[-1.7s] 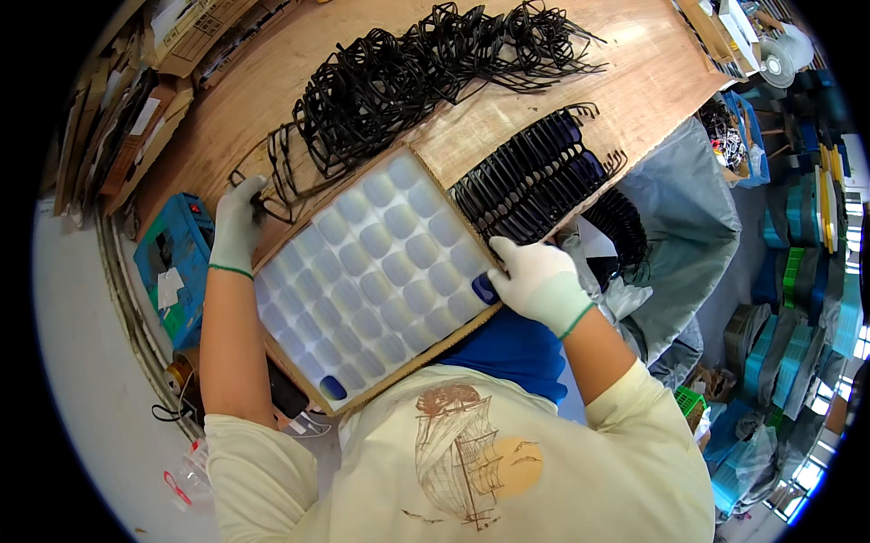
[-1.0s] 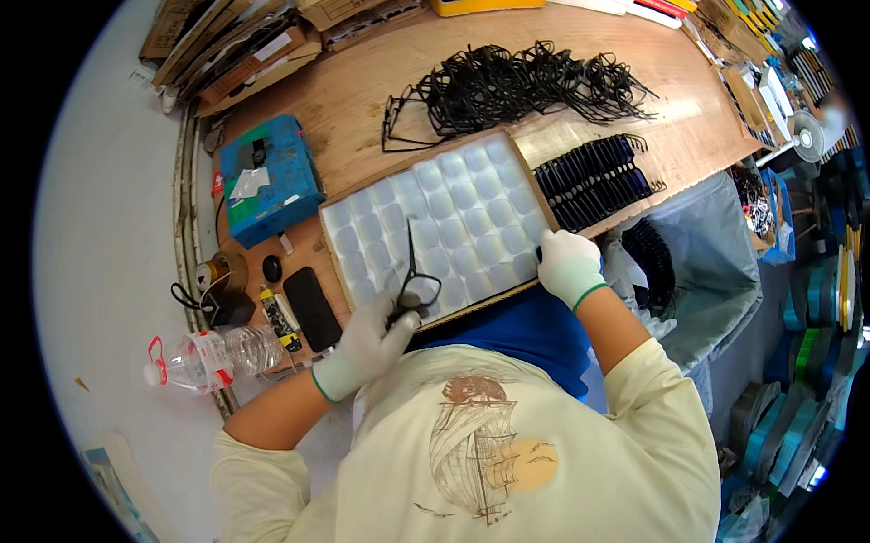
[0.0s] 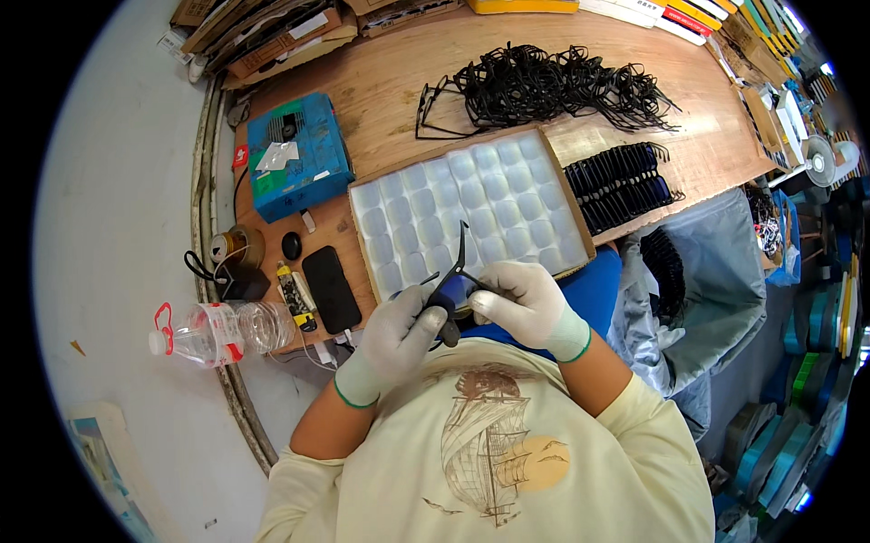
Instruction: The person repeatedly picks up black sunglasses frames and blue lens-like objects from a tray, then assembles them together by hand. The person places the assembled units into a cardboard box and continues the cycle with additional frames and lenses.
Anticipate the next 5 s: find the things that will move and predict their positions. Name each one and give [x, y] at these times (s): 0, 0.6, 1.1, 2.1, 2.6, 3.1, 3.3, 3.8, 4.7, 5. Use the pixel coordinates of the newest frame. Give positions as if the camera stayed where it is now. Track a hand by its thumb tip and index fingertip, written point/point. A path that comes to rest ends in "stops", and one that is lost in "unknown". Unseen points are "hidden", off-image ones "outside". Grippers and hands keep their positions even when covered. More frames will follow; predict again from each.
black sunglasses frame: [450, 300] [445, 301] [443, 299] [447, 305] [451, 310] [453, 305] [446, 310] [438, 357] [463, 312] [458, 317]
blue lens: [455, 288] [450, 290] [448, 289] [453, 294] [459, 302] [458, 298] [452, 303] [466, 362] hidden hidden
blue lens: [400, 301] [400, 301] [400, 301] [400, 301] [400, 301] [400, 301] [400, 301] [402, 306] [453, 305] [453, 313]
left hand: [443, 313]/[451, 310] [438, 311]/[444, 309] [434, 309]/[438, 307] [435, 318]/[442, 318] [436, 319]/[445, 316] [447, 328]/[443, 299] [443, 332]/[437, 298] [411, 304]/[397, 291] [435, 310]/[433, 294] [439, 329]/[440, 302]
right hand: [476, 300]/[473, 301] [470, 298]/[473, 303] [466, 300]/[478, 310] [470, 296]/[473, 307] [473, 317]/[482, 313] [466, 315]/[475, 322] [457, 321]/[470, 326] [483, 362]/[497, 352] [472, 331]/[470, 324] [476, 327]/[462, 326]

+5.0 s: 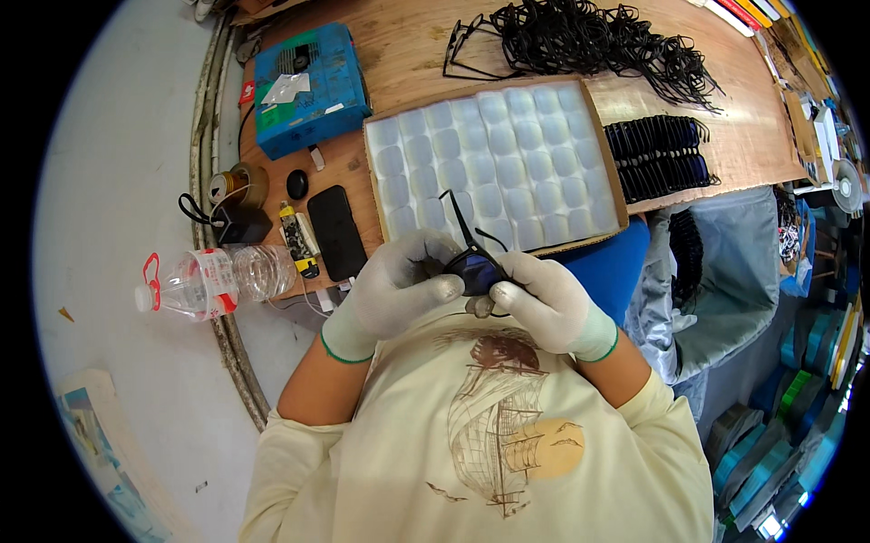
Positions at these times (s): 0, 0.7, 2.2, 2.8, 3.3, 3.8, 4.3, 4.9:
black sunglasses frame: [480, 277] [480, 288] [693, 146] hidden hidden hidden hidden hidden
thin white liner sheet: [492, 168] [492, 168] [492, 168] [484, 168] [489, 167] [500, 139] [694, 198] [652, 278]
left hand: [458, 290]/[460, 257] [458, 309]/[458, 294] [544, 211]/[541, 196] [494, 243]/[488, 213] [481, 239]/[484, 206] [503, 222]/[501, 199] [545, 248]/[548, 221] [598, 187]/[582, 161]
right hand: [499, 290]/[482, 286] [498, 297]/[489, 294] [703, 139]/[701, 150] [519, 215]/[521, 203] [521, 224]/[525, 212] [484, 246]/[515, 160] [712, 257]/[713, 250] [643, 318]/[656, 302]

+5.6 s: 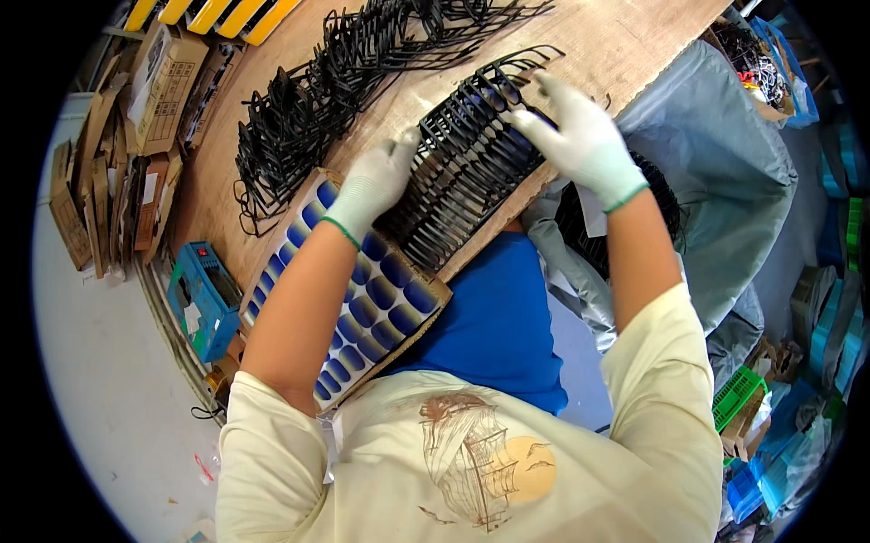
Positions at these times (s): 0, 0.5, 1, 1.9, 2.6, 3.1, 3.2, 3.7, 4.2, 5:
thin white liner sheet: [591, 213] [591, 213] [591, 213] [591, 213] [591, 213] [655, 250] [662, 257] [651, 258] stops
nested stack of assembled sunglasses: [459, 170] [493, 133] [483, 134] [540, 181] [651, 185] [643, 181] stops
left hand: [411, 130]/[393, 150] [467, 76]/[443, 87] [451, 197]/[429, 168] [484, 201]/[483, 136] [641, 170]/[634, 132] [473, 258]/[474, 221] [467, 280]/[469, 245] [348, 370]/[334, 345] [330, 389]/[293, 375] [326, 383]/[306, 367]
right hand: [519, 114]/[543, 76] [544, 113]/[567, 85] [519, 124]/[565, 94] [579, 223]/[623, 197] [688, 208]/[711, 214] [625, 237]/[640, 226] [610, 241]/[626, 226] [447, 298]/[455, 251] [431, 265]/[457, 225] [437, 264]/[449, 263]

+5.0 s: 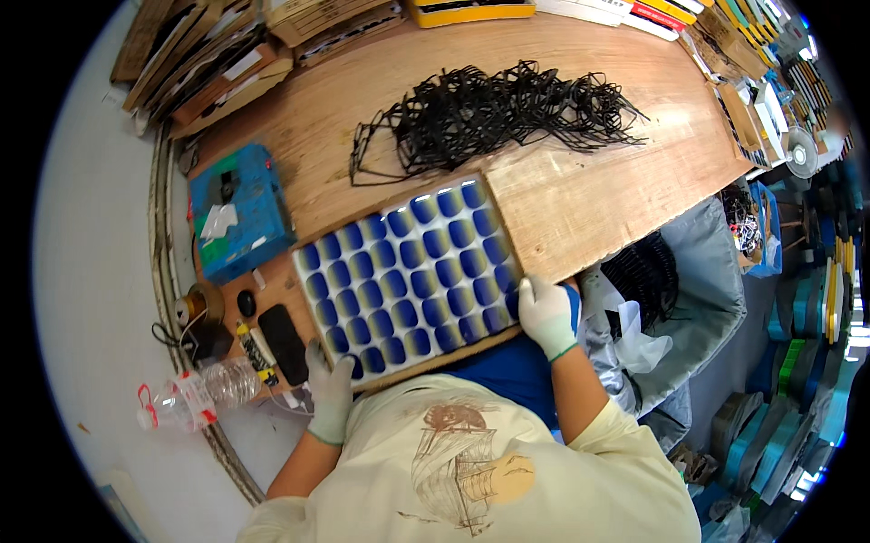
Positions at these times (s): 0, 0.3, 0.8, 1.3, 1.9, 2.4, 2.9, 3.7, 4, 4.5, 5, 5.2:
tangled pile of black frames: [496, 113] [496, 113] [481, 123] [412, 137] [418, 129] stops
black sunglasses frame: hidden hidden hidden hidden [322, 171] [317, 170] [262, 183] [364, 346] [381, 362] [372, 376] [388, 387] [380, 377]
blue lens: [400, 221] [400, 221] [400, 221] [400, 221] [400, 221] [400, 221] [401, 219] [411, 346] [379, 363] [364, 378] [380, 393] [368, 381]
left hand: [344, 360]/[317, 337] [324, 280]/[284, 250] [393, 141]/[366, 134] [297, 158]/[312, 175] [330, 173]/[317, 187] [328, 180]/[316, 181] [280, 190]/[282, 193] [359, 359]/[365, 343] [379, 371]/[382, 357] [365, 393]/[369, 376] [377, 401]/[380, 378] [371, 394]/[363, 365]
right hand: [525, 280]/[526, 284] [582, 194]/[586, 192] [568, 112]/[597, 94] [502, 131]/[521, 100] [522, 251]/[540, 220] [453, 303]/[447, 280] [407, 229]/[417, 208] [419, 347]/[420, 333] [398, 362]/[396, 349] [391, 368]/[394, 375] [405, 403]/[416, 391] [388, 384]/[399, 384]

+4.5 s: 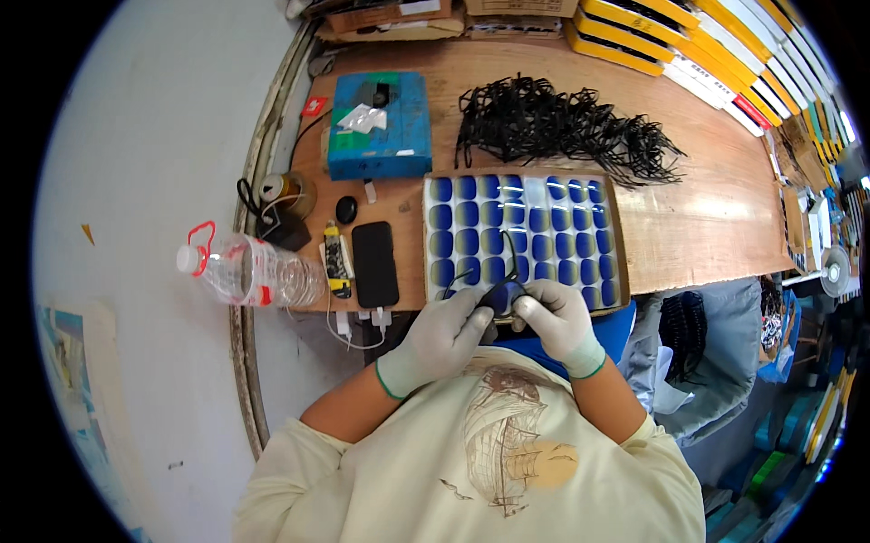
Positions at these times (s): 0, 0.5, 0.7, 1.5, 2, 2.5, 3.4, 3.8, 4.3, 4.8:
black sunglasses frame: [496, 304] [520, 314] [513, 303] [554, 285] [564, 283] [525, 299] [518, 294] [524, 301] [536, 287] [544, 289]
blue lens: [502, 297] [530, 308] [518, 296] [574, 304] [560, 311] hidden hidden hidden hidden [545, 299]
blue lens: [513, 186] [513, 186] [513, 186] [511, 188] [555, 267] [524, 291] [515, 286] [520, 294] [542, 279] [543, 276]
left hand: [489, 315]/[490, 304] [505, 324]/[510, 305] [501, 316]/[503, 286] [515, 200]/[493, 185] [542, 270]/[533, 260] [512, 297]/[518, 294] [520, 289]/[509, 299] [520, 299]/[510, 302] [527, 294]/[517, 296] [540, 285]/[534, 272]
right hand: [519, 301]/[512, 311] [533, 332]/[545, 324] [519, 312]/[522, 318] [580, 311]/[588, 310] [566, 307]/[569, 265] [533, 309]/[515, 305] [524, 314]/[521, 311] [530, 317]/[528, 317] [541, 300]/[541, 299] [573, 316]/[561, 281]

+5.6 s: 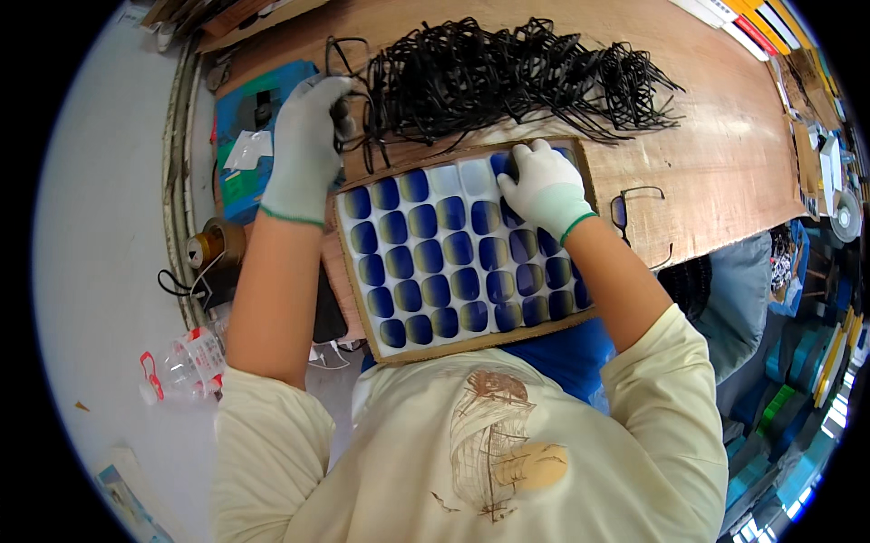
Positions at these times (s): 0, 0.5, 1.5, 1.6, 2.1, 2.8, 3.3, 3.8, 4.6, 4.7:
blue lens: [588, 282] [626, 255] stops
black sunglasses frame: [343, 92] [462, 294] [456, 362] [456, 372] [456, 365] [481, 362] [549, 313] [479, 353] [454, 371] [452, 371]
blue lens: [503, 164] [470, 299] [458, 380] [458, 392] [456, 383] [518, 376] [557, 353] hidden hidden hidden
blue lens: [413, 186] [413, 186] [413, 186] [413, 186] [413, 186] [415, 183] [431, 198] [474, 335] [452, 351] [449, 348]
left hand: [340, 82]/[347, 81] [445, 305]/[451, 289] [442, 378]/[450, 368] [442, 385]/[450, 372] [446, 393]/[443, 359] [449, 240]/[434, 216] [460, 248]/[416, 209] [461, 382]/[449, 332] [441, 387]/[439, 371] [449, 382]/[446, 377]
right hand: [509, 177]/[524, 158] [498, 296]/[500, 266] [486, 359]/[485, 366] [487, 376]/[489, 381] [469, 378]/[475, 380] [527, 375]/[520, 356] [539, 344]/[548, 291] [480, 366]/[474, 344] [474, 379]/[464, 369] [471, 380]/[462, 374]

